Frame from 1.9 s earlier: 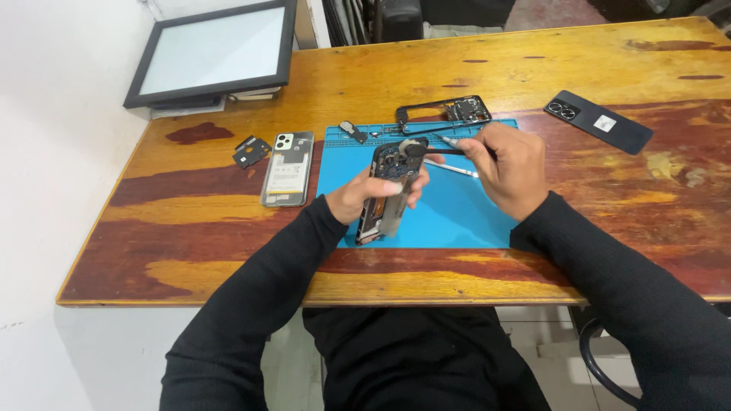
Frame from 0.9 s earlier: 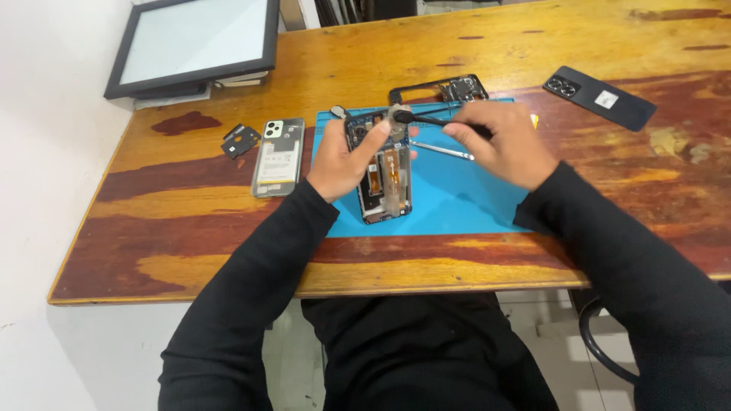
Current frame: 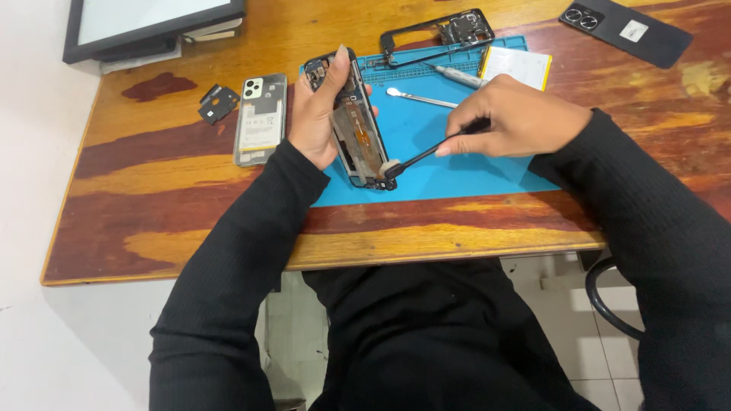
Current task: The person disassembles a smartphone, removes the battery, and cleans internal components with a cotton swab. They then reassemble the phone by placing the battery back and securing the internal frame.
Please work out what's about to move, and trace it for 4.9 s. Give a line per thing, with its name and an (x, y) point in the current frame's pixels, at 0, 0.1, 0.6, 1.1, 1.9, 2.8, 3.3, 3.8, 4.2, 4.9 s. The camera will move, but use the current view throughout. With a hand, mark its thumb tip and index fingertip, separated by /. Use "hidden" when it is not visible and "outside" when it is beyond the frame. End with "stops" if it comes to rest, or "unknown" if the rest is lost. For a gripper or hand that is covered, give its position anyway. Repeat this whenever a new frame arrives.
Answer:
black cleaning brush: (434, 148) (427, 132) (434, 160) (431, 153) (407, 183) (430, 163) (432, 146) (416, 169) (422, 162) (424, 156)
left hand: (339, 58)/(348, 74) (340, 59)/(348, 73) (342, 47)/(349, 53) (352, 61)/(352, 19) (359, 88)/(346, 66) (343, 93)/(344, 67) (342, 96)/(346, 65) (340, 97)/(345, 65) stops
right hand: (446, 156)/(455, 145) (438, 141)/(449, 127) (440, 170)/(456, 153) (435, 162)/(455, 152) (416, 190)/(432, 181) (435, 166)/(461, 153) (437, 151)/(462, 143) (419, 175)/(442, 164) (426, 168)/(453, 158) (421, 164)/(456, 151)

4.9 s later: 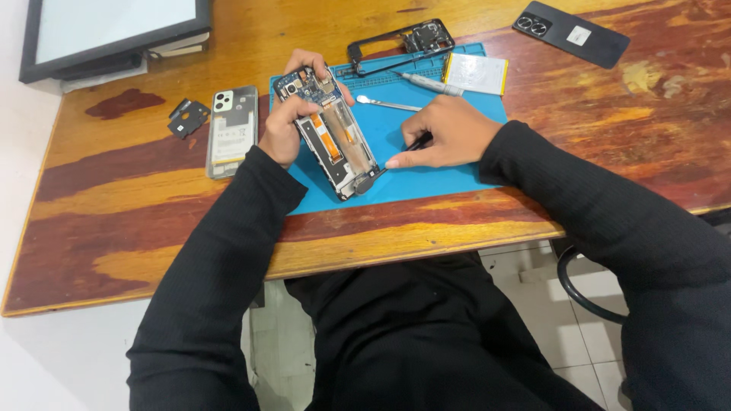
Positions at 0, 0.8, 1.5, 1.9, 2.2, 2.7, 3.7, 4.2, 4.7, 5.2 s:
opened phone chassis: (329, 132) (327, 133) (329, 132) (336, 135) (342, 137) (341, 134) (333, 160) (335, 157) (360, 152) (367, 152)
black cleaning brush: (397, 160) (413, 147) (400, 196) (400, 195) (405, 185) (422, 78) (456, 64) (455, 73) (448, 82) (439, 80)
left hand: (307, 107)/(319, 77) (307, 108)/(320, 76) (308, 104)/(320, 76) (314, 103)/(326, 80) (321, 104)/(335, 80) (326, 80)/(350, 57) (301, 175)/(321, 108) (316, 115)/(312, 104) (332, 119)/(322, 109) (332, 139)/(315, 137)
right hand: (395, 168)/(428, 153) (414, 155)/(445, 134) (421, 201)/(413, 175) (426, 201)/(416, 174) (430, 192)/(430, 168) (439, 81)/(443, 74) (472, 60)/(478, 59) (471, 74)/(477, 70) (461, 78)/(467, 75) (421, 122)/(427, 109)

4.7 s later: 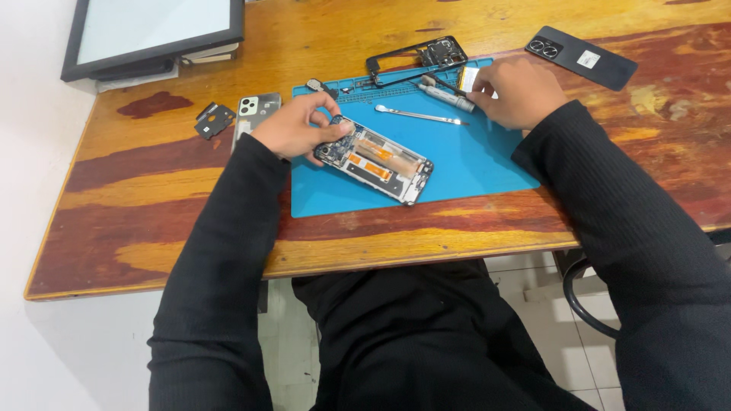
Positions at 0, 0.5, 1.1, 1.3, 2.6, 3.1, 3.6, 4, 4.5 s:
opened phone chassis: (373, 161) (380, 161) (380, 157) (380, 163) (382, 171) (388, 178) (393, 187) stops
left hand: (349, 128)/(339, 119) (348, 147)/(331, 145) (351, 136)/(330, 139) (351, 148)/(329, 148) (351, 162)/(323, 156) (357, 172)/(327, 164) (362, 168)/(319, 171) (362, 168)/(318, 172) (362, 173)/(325, 169)
right hand: (473, 95)/(480, 92) (434, 134)/(440, 123) (435, 192)/(441, 141) (434, 202)/(441, 143) (432, 197)/(431, 146) (442, 202)/(434, 152) stops

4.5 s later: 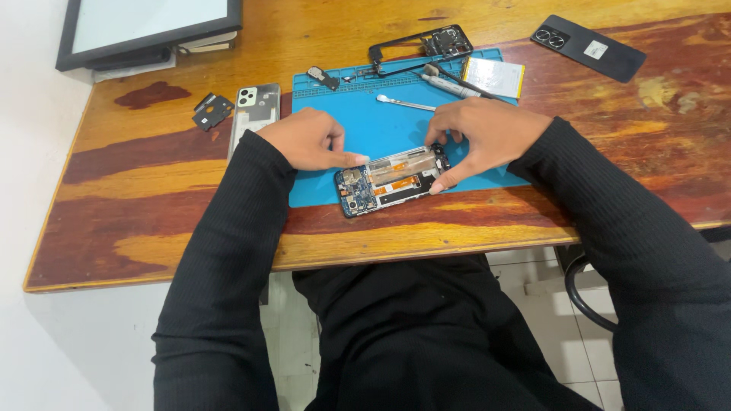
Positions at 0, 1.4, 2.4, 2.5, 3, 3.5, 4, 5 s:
left hand: (363, 166)/(325, 162) (372, 211)/(374, 157) (371, 208)/(370, 157) (375, 205)/(372, 156) (370, 157)/(361, 152) (384, 190)/(372, 160) (422, 202)/(428, 154) (425, 226)/(431, 158)
right hand: (438, 196)/(437, 148) (436, 124)/(451, 118) (435, 131)/(448, 120) (436, 131)/(448, 121) (435, 136)/(443, 124) (439, 124)/(454, 113) (467, 84)/(476, 79) (472, 65)/(486, 61)

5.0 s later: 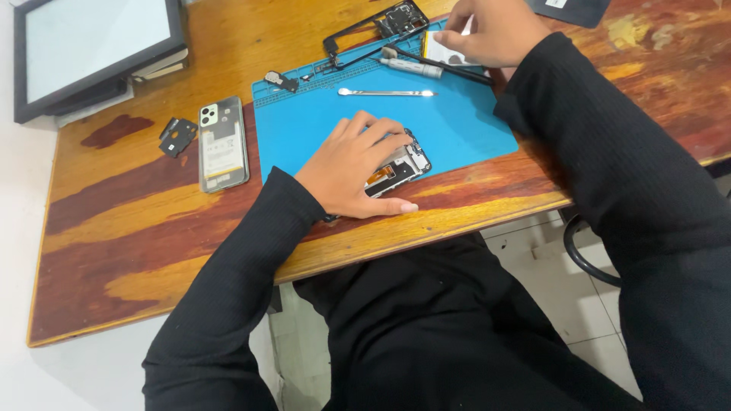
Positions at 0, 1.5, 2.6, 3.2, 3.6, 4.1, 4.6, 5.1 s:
black cleaning brush: (440, 65) (440, 65) (440, 65) (440, 65) (440, 65) (404, 60) (428, 67) (428, 67)
black phone inner frame: (376, 34) (375, 33) hidden (316, 39) (296, 50) (273, 51) (307, 88) (298, 78)
left hand: (411, 213)/(406, 143) (318, 107)/(309, 97) (336, 101)/(281, 31) (336, 101)/(280, 28) (323, 98)/(275, 36) (321, 100)/(268, 40) (347, 140)/(316, 73) (332, 117)/(309, 64)
right hand: (434, 37)/(449, 30) (420, 29)/(427, 14) unknown

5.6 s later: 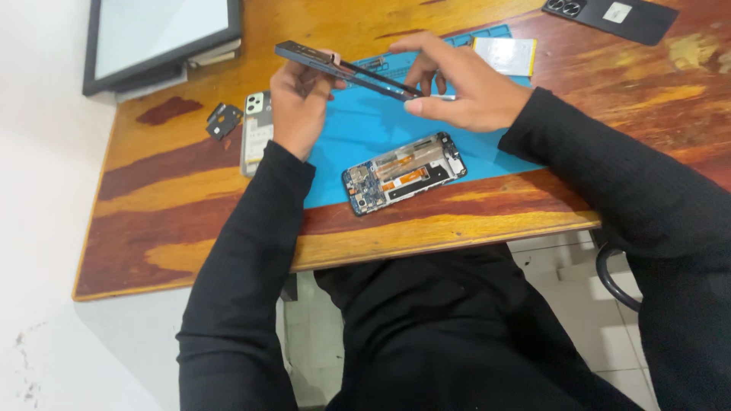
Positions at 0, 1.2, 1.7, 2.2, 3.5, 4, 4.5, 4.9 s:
black phone inner frame: (348, 73) (384, 92) stops
white battery with yellow edges: (504, 56) (504, 56) (502, 53) hidden (408, 148) (403, 156) (325, 96) (295, 119)
left hand: (331, 69)/(336, 58) (386, 142)/(368, 104) (374, 214)/(365, 156) (380, 194)/(386, 133) (383, 210)/(387, 172) (391, 189)/(390, 136) (322, 68)/(322, 54) (306, 79)/(316, 68)
right hand: (414, 109)/(397, 48) (436, 113)/(432, 49) (503, 67)/(523, 24) unknown

